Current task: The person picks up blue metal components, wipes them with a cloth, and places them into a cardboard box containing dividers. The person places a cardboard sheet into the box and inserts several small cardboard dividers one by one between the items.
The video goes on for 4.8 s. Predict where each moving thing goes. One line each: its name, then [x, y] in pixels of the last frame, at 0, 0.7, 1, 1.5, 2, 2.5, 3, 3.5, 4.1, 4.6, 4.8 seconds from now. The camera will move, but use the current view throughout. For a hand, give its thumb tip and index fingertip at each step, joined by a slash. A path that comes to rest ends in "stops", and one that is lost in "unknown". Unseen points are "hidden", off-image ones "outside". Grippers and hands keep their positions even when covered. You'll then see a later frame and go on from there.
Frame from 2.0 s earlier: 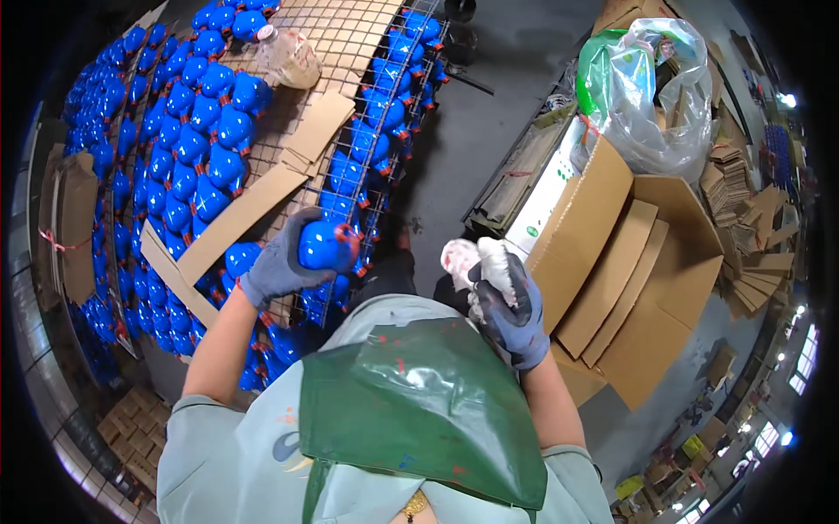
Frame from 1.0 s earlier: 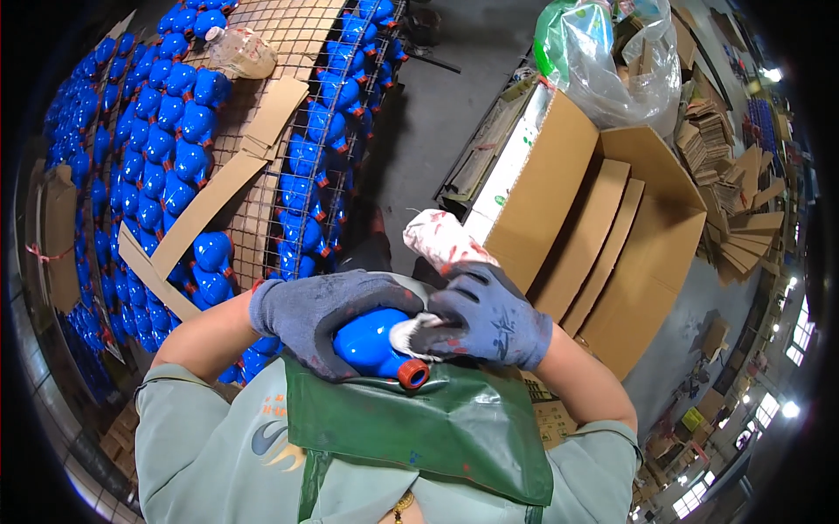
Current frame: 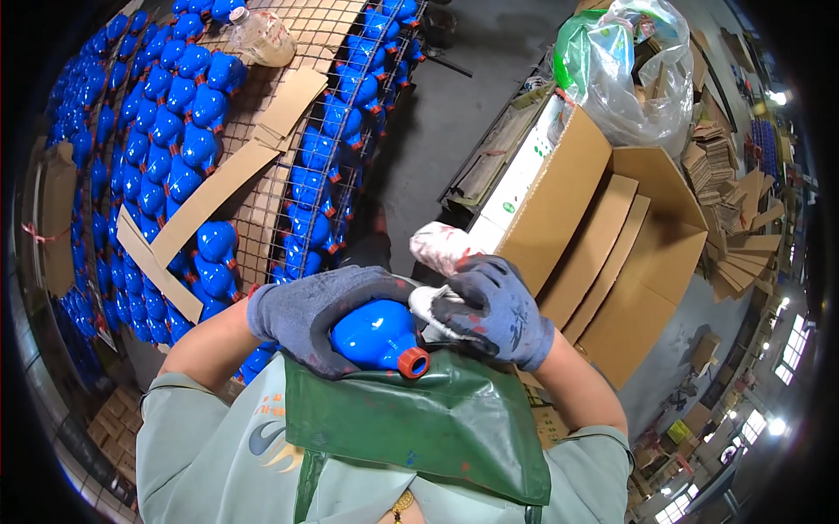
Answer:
blue metal component with red rims: [376, 337] [253, 262] [278, 236] [566, 311] [616, 256] hidden hidden hidden hidden hidden hidden
white cloth with red stains: [442, 266] [253, 114] [265, 120] stops
long cardboard strip: [239, 168] [239, 168] [239, 168] hidden hidden hidden [231, 174] [279, 194] stops
blue metal component with red rims: [215, 238] [215, 238] [215, 238] [215, 238] [215, 238] [215, 238] [215, 238] [210, 231] [362, 221] [666, 295] [642, 264]
left hand: [349, 380]/[411, 293] [223, 265]/[273, 239] [239, 230]/[303, 211] [540, 349]/[576, 289] [538, 318]/[541, 311] [536, 308]/[538, 297] [218, 223]/[181, 194] [258, 227]/[218, 215] [346, 231]/[351, 190] [565, 333]/[562, 327] [559, 299]/[555, 293]
right hand: [452, 331]/[419, 313] [269, 187]/[273, 157] [363, 239]/[344, 187] [537, 308]/[527, 277] [640, 263]/[628, 235] [543, 234]/[550, 213] [584, 239]/[598, 223] [544, 241]/[564, 215] [539, 247]/[571, 219] [686, 305]/[684, 278] [635, 260]/[655, 248]

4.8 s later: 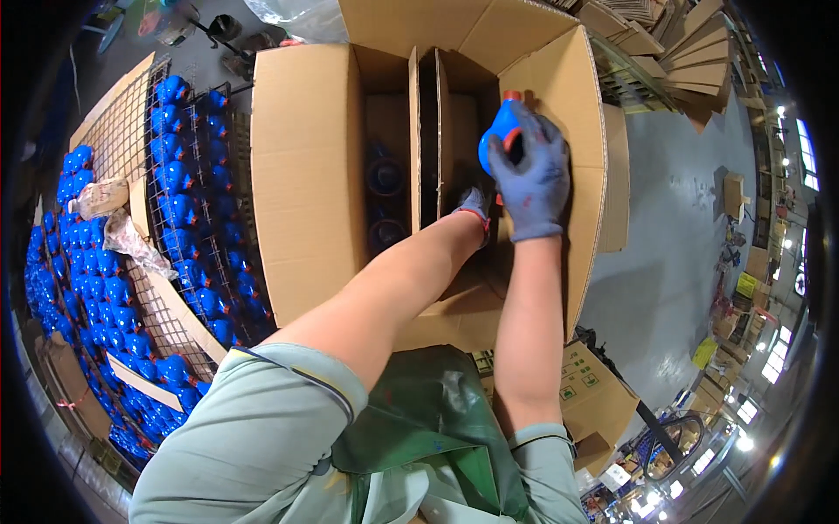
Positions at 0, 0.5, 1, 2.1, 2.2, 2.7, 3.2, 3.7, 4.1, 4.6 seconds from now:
few small cardboard dividers: hidden hidden hidden [351, 179] [358, 204] [422, 265] [332, 250] [360, 223] [342, 239] [390, 217]
left hand: [479, 237]/[476, 231] [472, 270]/[480, 251] [336, 232]/[332, 197] [318, 276]/[287, 178] [338, 246]/[301, 147] [365, 131]/[361, 127] [417, 125]/[422, 116] [454, 162]/[458, 147] [438, 147]/[448, 139] [436, 210]/[446, 133]
right hand: [499, 141]/[520, 106] [469, 177]/[471, 161] [480, 164]/[484, 151] [329, 204]/[324, 150] [381, 198]/[359, 166] [471, 239]/[434, 220] [399, 206]/[375, 194] [446, 224]/[441, 194] [429, 228]/[413, 196] [452, 208]/[439, 178]

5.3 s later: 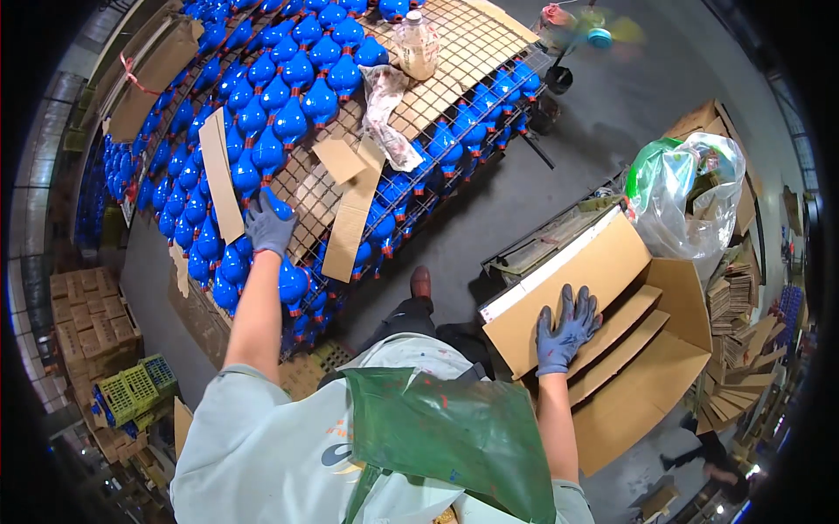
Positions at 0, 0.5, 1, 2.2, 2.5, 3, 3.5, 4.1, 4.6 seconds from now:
blue metal component with red rims: [274, 207] [363, 204] [673, 324] hidden hidden hidden hidden hidden hidden
blue metal component with red rims: [291, 282] hidden hidden [290, 269] [451, 263] [646, 339] hidden hidden hidden
blue metal component with red rims: hidden hidden hidden hidden [347, 321] hidden hidden [265, 300] [452, 277]
left hand: [298, 211]/[265, 186] [342, 184]/[380, 190] [563, 375]/[576, 365] [305, 276]/[280, 251] [446, 249]/[455, 239] [560, 358]/[558, 350] [555, 361]/[556, 355] [285, 308]/[253, 274] [426, 260]/[452, 263]
right hand: [547, 311]/[568, 288] [546, 308]/[572, 285] [656, 327]/[644, 294] [604, 295]/[621, 284] [592, 320]/[599, 287] [664, 352]/[665, 336] [585, 313]/[600, 295] [619, 311]/[635, 300] [562, 318]/[583, 294]

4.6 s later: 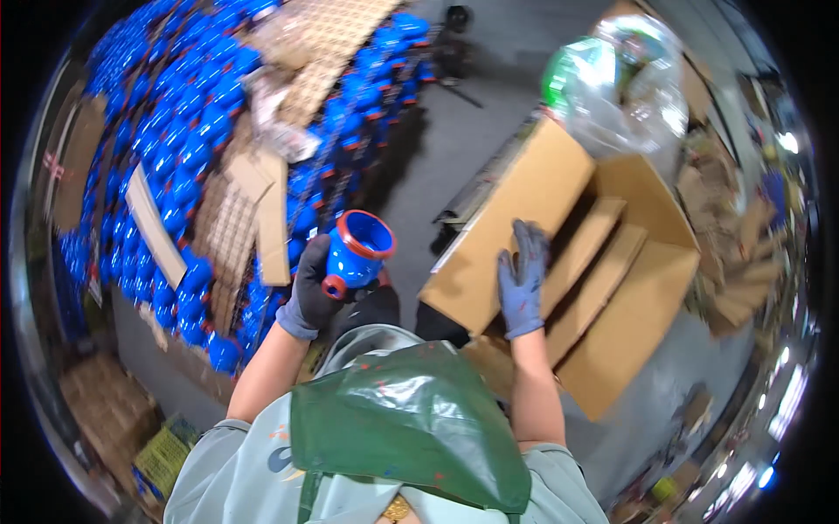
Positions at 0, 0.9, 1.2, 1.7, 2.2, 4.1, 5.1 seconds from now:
blue metal component with red rims: [357, 252] [633, 269] [606, 241] hidden hidden hidden hidden
blue metal component with red rims: hidden hidden hidden hidden hidden [227, 125] [588, 320]
left hand: [323, 243]/[361, 236] [576, 294]/[576, 288] [562, 300]/[562, 295] [540, 303]/[537, 296] [516, 319]/[535, 295] [231, 110]/[225, 111] [420, 233]/[426, 206]
right hand: [505, 257]/[520, 225] [610, 278]/[635, 263] [590, 248]/[598, 247] [585, 240]/[587, 236] [594, 238]/[583, 228] [539, 280]/[527, 270] [594, 313]/[619, 307]

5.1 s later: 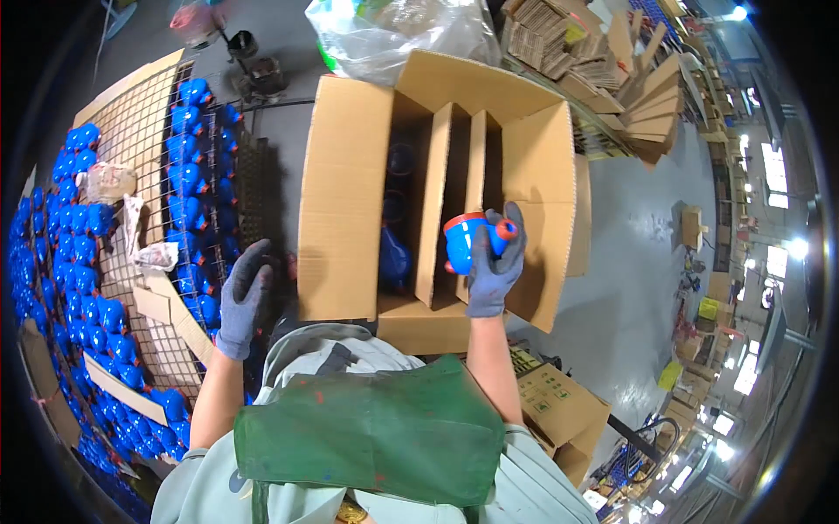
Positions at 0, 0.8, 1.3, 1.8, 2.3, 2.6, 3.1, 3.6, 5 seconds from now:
blue metal component with red rims: [475, 242] hidden hidden [435, 267] stops
blue metal component with red rims: hidden [129, 290] [482, 272] hidden hidden hidden [481, 260] stops
few small cardboard dividers: [152, 305] [152, 305] [152, 305] [152, 305] [144, 322] [128, 221] hidden hidden hidden
clear plastic bag of cardboard pieces: [400, 37] [400, 37] [400, 37] [400, 37] [400, 37] [400, 37] [435, 9] [399, 15] [382, 19]
left hand: [266, 271]/[261, 244] [116, 283]/[124, 279] [413, 294]/[411, 273] [383, 290]/[389, 264] [152, 313]/[149, 316] [147, 219]/[141, 206] [511, 73]/[513, 76] [436, 38]/[442, 27] [410, 47]/[408, 27]
right hand: [477, 232]/[505, 207] [380, 224]/[404, 191] [529, 258]/[519, 228] [466, 225]/[463, 209] [479, 230]/[478, 224] [471, 281]/[478, 272] [459, 292]/[464, 284] [454, 295]/[459, 284] [444, 297]/[453, 281]

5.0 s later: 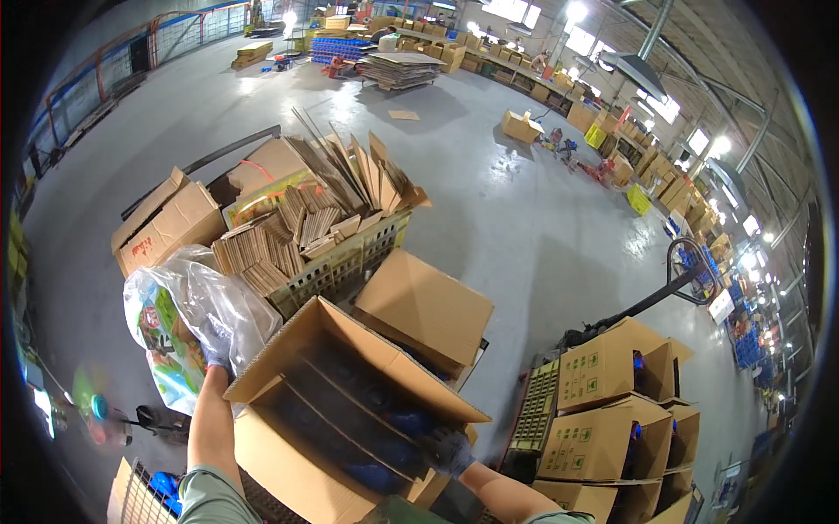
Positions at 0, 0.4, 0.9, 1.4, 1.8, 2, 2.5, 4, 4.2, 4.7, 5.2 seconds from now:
clear plastic bag of cardboard pieces: [194, 321] [187, 329] [189, 327] [192, 329] [197, 330] [189, 365] stops
stack of small cardboard dividers: hidden hidden hidden [179, 362] [164, 378] [144, 405] outside [357, 517] [400, 486] [416, 475] [427, 457]
left hand: [227, 328]/[210, 315] [219, 332]/[211, 323] [220, 330]/[210, 320] [220, 350]/[215, 328] [167, 360]/[166, 354] [147, 425]/[147, 411] outside outside [401, 507]/[342, 486] [409, 480]/[382, 466] [351, 452]/[336, 441]
right hand: [427, 453]/[419, 440] [425, 450]/[417, 437] [424, 451]/[415, 439] [427, 442]/[421, 434] [429, 441]/[419, 432] [419, 444]/[410, 433] [423, 437]/[413, 428] outside/[335, 501] [393, 479]/[370, 472] [426, 467]/[409, 452] [436, 450]/[419, 440]

